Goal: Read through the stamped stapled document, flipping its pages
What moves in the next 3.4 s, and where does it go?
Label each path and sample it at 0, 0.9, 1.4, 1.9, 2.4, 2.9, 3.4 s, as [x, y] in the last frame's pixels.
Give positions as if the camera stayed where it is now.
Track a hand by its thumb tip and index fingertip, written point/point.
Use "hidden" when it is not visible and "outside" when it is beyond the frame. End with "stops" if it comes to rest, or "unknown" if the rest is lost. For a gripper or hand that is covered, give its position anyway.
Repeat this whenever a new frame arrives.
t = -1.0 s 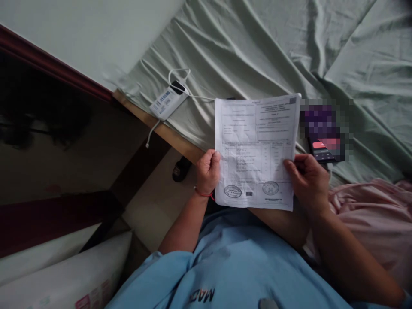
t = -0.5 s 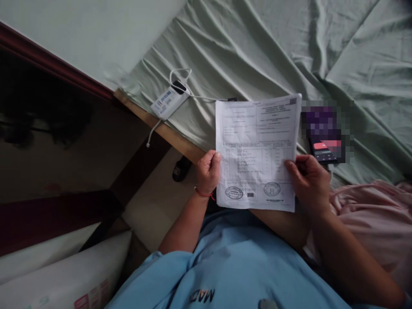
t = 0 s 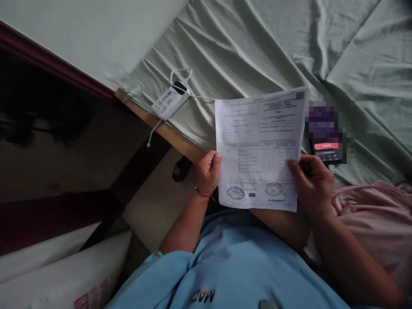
left hand: [220, 153]/[218, 165] [221, 153]/[221, 163] [221, 151]/[220, 161] [220, 150]/[219, 161] [219, 151]/[219, 162] [223, 150]/[223, 158] [222, 156]/[222, 164]

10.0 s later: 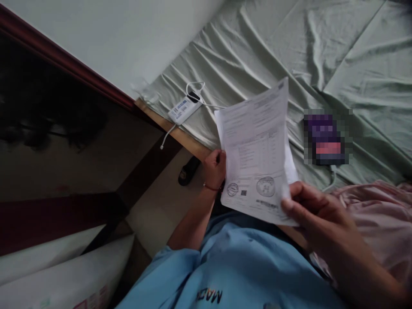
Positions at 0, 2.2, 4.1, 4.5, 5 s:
stamped white paper document: [256, 156] [240, 169] hidden [237, 169] [253, 164]
right hand: [281, 200]/[281, 206] [279, 190]/[295, 208] [291, 159]/[287, 159] [309, 154]/[294, 147] [285, 159]/[274, 155]

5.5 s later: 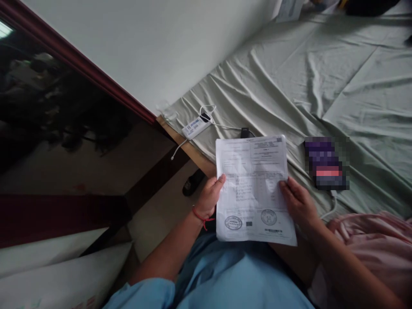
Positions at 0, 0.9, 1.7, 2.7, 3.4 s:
stamped white paper document: [253, 189] [262, 201] [270, 215] hidden [271, 205]
left hand: [226, 173]/[233, 176] [234, 176]/[237, 185] [235, 155]/[232, 163] [237, 152]/[239, 155] [236, 152]/[250, 147]
right hand: [278, 183]/[272, 182] [288, 176]/[279, 177] [285, 179]/[279, 182] unknown

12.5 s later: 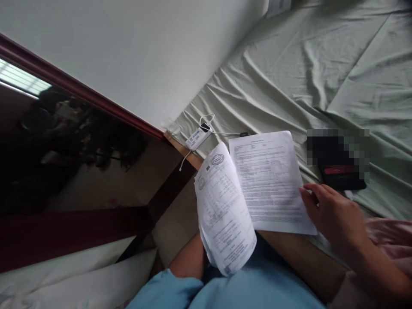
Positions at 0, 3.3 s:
right hand: [303, 191]/[305, 190] [222, 222]/[224, 226]

